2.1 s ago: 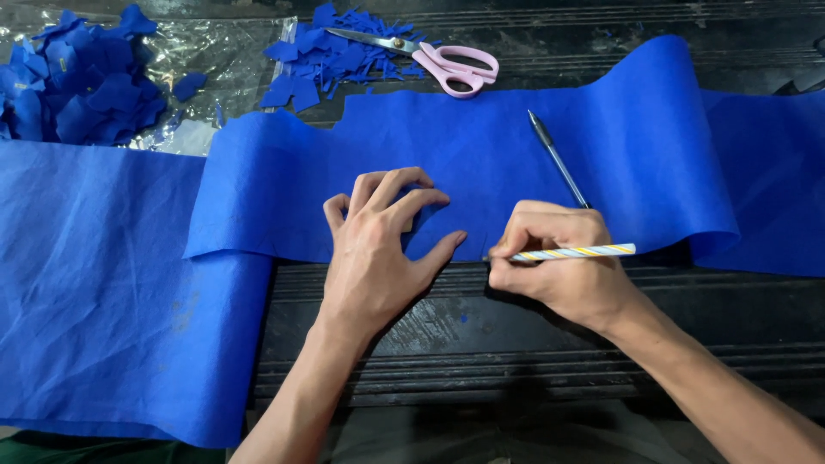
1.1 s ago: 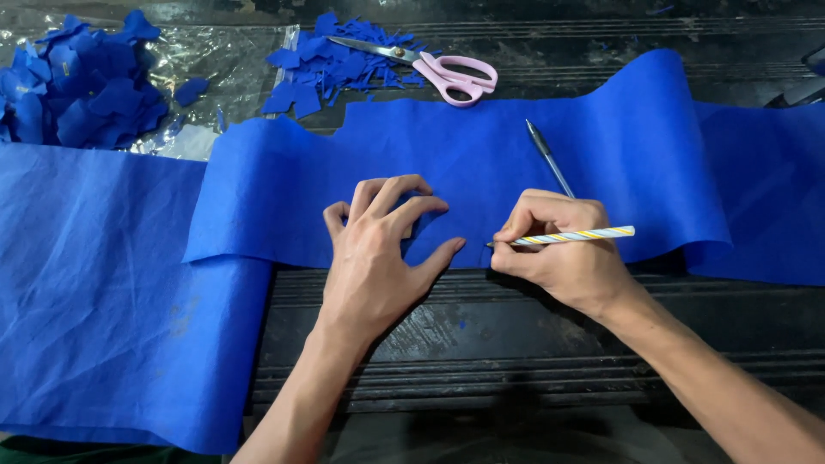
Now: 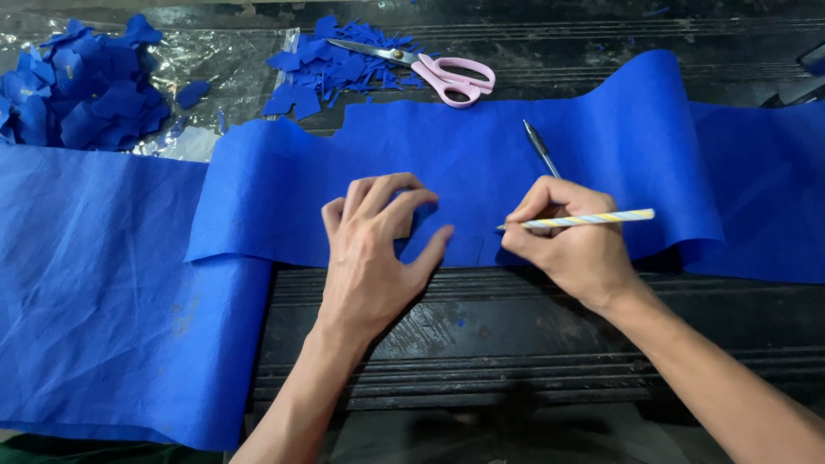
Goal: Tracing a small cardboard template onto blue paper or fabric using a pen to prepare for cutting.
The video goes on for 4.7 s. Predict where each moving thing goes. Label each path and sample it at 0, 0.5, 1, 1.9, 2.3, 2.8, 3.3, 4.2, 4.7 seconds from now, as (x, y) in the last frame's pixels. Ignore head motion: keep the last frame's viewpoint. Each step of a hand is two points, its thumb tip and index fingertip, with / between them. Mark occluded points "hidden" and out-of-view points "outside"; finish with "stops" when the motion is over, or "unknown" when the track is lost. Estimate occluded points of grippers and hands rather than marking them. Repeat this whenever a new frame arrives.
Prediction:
yellow and white striped pen: (576, 220) (553, 209) (533, 216) (524, 222) (526, 222) (523, 225) (524, 227) stops
small cardboard template: (402, 227) (401, 231) (431, 235) (422, 230) stops
left hand: (452, 230)/(441, 203) (430, 233)/(427, 221) (454, 245)/(450, 226) (436, 231)/(437, 220) (436, 233)/(437, 222) (440, 240)/(434, 226) stops
right hand: (503, 227)/(518, 226) (485, 225)/(493, 214) (470, 225)/(470, 222) (462, 235)/(475, 237) (464, 239)/(480, 238) (462, 237)/(478, 238) (463, 238)/(480, 240) stops

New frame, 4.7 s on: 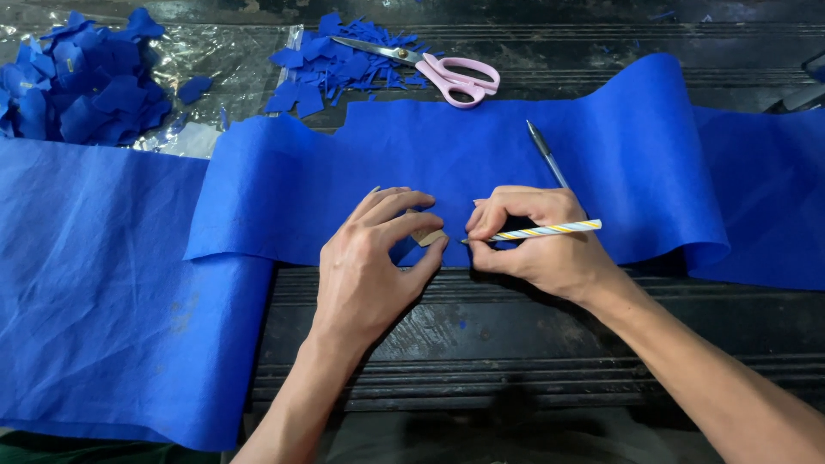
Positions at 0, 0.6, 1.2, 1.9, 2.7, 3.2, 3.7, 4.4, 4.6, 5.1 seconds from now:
yellow and white striped pen: (534, 232) (539, 219) (556, 240) (500, 274) (505, 274) (494, 276) (493, 278) stops
small cardboard template: (427, 236) (431, 231) (426, 229) (409, 227) stops
left hand: (444, 234)/(442, 230) (443, 229)/(444, 218) (441, 230)/(442, 221) (424, 232)/(424, 214) stops
right hand: (469, 241)/(487, 245) (477, 226)/(489, 226) (493, 233)/(497, 232) (446, 253)/(456, 256) (449, 251)/(462, 255) (441, 256)/(450, 261) (441, 253)/(451, 262) stops

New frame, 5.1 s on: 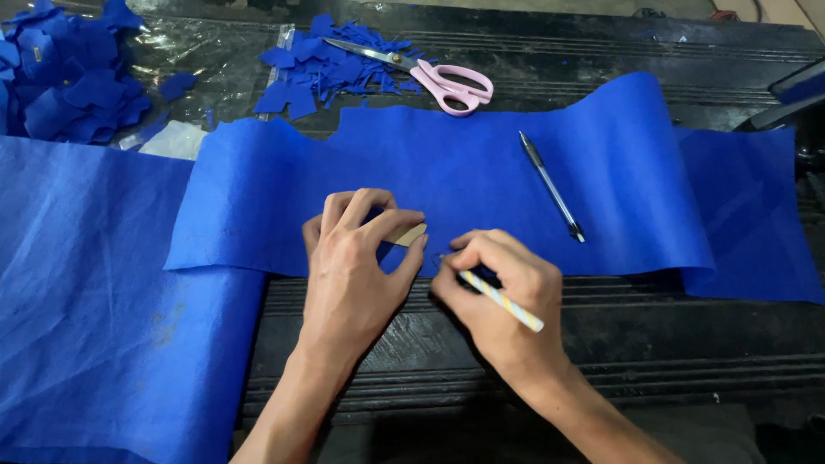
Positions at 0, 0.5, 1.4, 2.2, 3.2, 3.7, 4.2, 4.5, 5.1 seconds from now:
yellow and white striped pen: (492, 293) (506, 285) (498, 290) (497, 291) (494, 297) (524, 286) (526, 223) (525, 225) (538, 214)
small cardboard template: (407, 235) (410, 237) (417, 242) (416, 241) (417, 242) (415, 242) (425, 239) stops
left hand: (424, 236)/(424, 222) (425, 236)/(425, 221) (431, 243)/(434, 231) (433, 244)/(435, 233) (432, 245)/(435, 232) (433, 243)/(435, 231) (453, 262)/(444, 229) stops
right hand: (447, 259)/(458, 271) (459, 250)/(468, 264) (453, 255)/(462, 268) (451, 257)/(457, 267) (448, 261)/(460, 278) (471, 247)/(482, 258) (468, 245)/(485, 240) (467, 247)/(484, 245) (471, 238)/(491, 237)

